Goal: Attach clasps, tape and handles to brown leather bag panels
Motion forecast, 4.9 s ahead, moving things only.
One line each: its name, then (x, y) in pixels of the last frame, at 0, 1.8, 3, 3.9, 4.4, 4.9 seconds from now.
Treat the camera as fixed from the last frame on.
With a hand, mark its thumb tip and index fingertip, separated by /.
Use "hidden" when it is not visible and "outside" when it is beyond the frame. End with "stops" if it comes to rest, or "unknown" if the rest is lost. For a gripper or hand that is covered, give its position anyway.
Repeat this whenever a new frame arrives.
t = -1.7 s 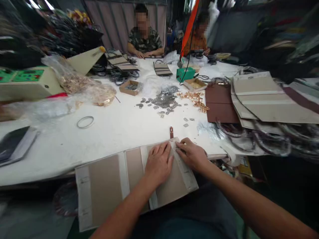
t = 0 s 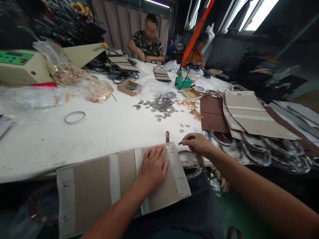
grey pointed hand tool: (199, 157) (172, 143) hidden (181, 156) (185, 158) (186, 129)
small shiny metal plate: (180, 143) (167, 144) (172, 149) stops
left hand: (167, 161)/(167, 148) (166, 149)/(167, 147) (166, 145)/(160, 147) (180, 177)/(174, 160) (178, 205)/(180, 173) (177, 207)/(181, 173)
right hand: (183, 142)/(184, 143) (172, 128)/(177, 142) unknown

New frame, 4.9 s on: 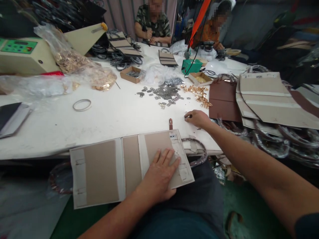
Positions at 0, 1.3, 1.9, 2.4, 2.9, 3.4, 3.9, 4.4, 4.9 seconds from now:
grey pointed hand tool: (190, 116) (188, 145) (186, 145) (190, 147) (184, 145) (182, 143) (177, 147) (180, 145) (189, 149)
dark slotted metal washer: (186, 118) (177, 152) stops
right hand: (186, 119)/(185, 117) (179, 151)/(181, 152) (179, 150)/(180, 151) (180, 143)/(184, 147) (187, 127)/(190, 140) (187, 129)/(190, 141) (185, 132)/(186, 143) (188, 132)/(187, 142) (180, 150)/(182, 154)

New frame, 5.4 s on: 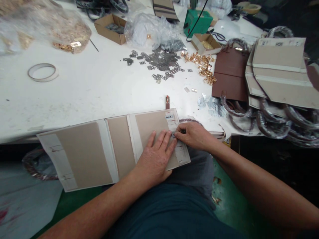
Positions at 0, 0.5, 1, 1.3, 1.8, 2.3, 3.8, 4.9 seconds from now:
beige-lined bag panel with handles: (121, 147) (121, 146) (121, 148) (121, 147) (121, 148) (121, 149) (121, 148) (118, 160)
grey pointed hand tool: (183, 131) (200, 138) (178, 130) (182, 130) (182, 132) (188, 129) (163, 133) (212, 200)
left hand: (174, 169)/(177, 139) (174, 170)/(176, 140) (172, 172)/(175, 140) (172, 172)/(175, 140) (173, 170)/(175, 140) (173, 170)/(176, 140) (170, 171)/(175, 141) (173, 171)/(176, 146)
right hand: (176, 133)/(178, 138) (192, 116)/(197, 128) (190, 110)/(192, 129) (191, 114)/(195, 135) (194, 112)/(196, 132) (204, 105)/(203, 125) (163, 114)/(175, 134) (193, 160)/(186, 162)

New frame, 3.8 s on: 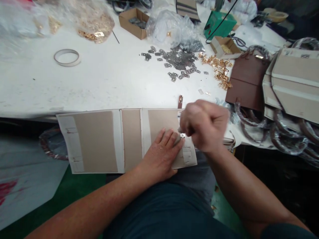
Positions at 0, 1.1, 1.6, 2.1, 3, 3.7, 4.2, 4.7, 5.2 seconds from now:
beige-lined bag panel with handles: (132, 140) (130, 150) hidden hidden (229, 150) (221, 148) (226, 148) (224, 152) (222, 149)
grey pointed hand tool: (183, 129) (216, 205) hidden hidden (188, 126) (173, 123) (175, 122) (176, 122) (197, 132)
small shiny metal plate: (182, 117) (182, 117) hidden outside (165, 160) (165, 160) (165, 160) (165, 160) (162, 158)
dark slotted metal washer: (182, 135) (182, 135) hidden hidden (167, 136) stops
right hand: (188, 111)/(194, 132) (201, 162)/(193, 164) unknown

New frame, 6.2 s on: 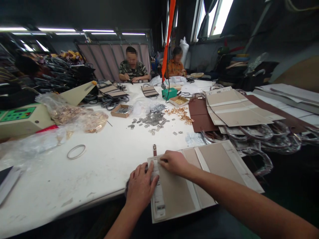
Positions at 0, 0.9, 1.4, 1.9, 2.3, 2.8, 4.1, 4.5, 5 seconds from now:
beige-lined bag panel with handles: (203, 179) (193, 180) (192, 180) (192, 178) (190, 180) stops
grey pointed hand tool: (165, 160) (203, 145) (203, 142) (204, 140) (202, 140) (205, 141) (184, 161) (167, 177) (169, 178)
small shiny metal plate: hidden hidden hidden hidden hidden (189, 135) (168, 150) (152, 164) (153, 164)
right hand: (163, 159)/(163, 159) (189, 142)/(187, 139) (191, 142)/(188, 139) (189, 139)/(189, 138) (190, 136)/(190, 135) (192, 136)/(190, 134) (169, 150)/(169, 150) (153, 164)/(155, 164) (156, 164)/(156, 164)

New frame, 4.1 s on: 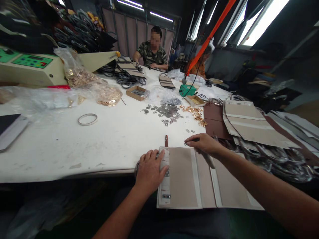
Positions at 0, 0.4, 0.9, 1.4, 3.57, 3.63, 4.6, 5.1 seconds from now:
beige-lined bag panel with handles: (206, 179) (205, 179) (207, 179) (208, 180) (211, 175) (211, 175) (264, 217) (268, 121)
grey pointed hand tool: (207, 158) (187, 169) (188, 171) (188, 171) (174, 147) stops
thin roll of tape: (87, 119) (87, 119) (87, 119) (87, 119) (87, 119) (87, 119) (87, 119) (129, 135)
small shiny metal plate: (166, 197) (166, 197) (166, 197) (166, 197) (166, 197) (166, 197) (218, 204) hidden
dark slotted metal washer: (167, 173) (167, 173) (167, 173) (167, 173) (167, 173) (167, 173) (219, 173) hidden
small shiny metal plate: (186, 143) (166, 152) (167, 153) (168, 150) (167, 151) (167, 151) (239, 156) hidden
left hand: (167, 165)/(165, 151) (168, 166)/(165, 152) (167, 164)/(165, 152) (167, 150)/(163, 152) (165, 149)/(162, 152) (165, 149)/(162, 153) (171, 141)/(167, 133) unknown
right hand: (188, 144)/(186, 144) (167, 153)/(168, 153) (170, 153)/(169, 154) (170, 153)/(171, 152) (172, 129)/(176, 142) (175, 130)/(178, 143) (287, 177)/(272, 172) (277, 89)/(284, 90)

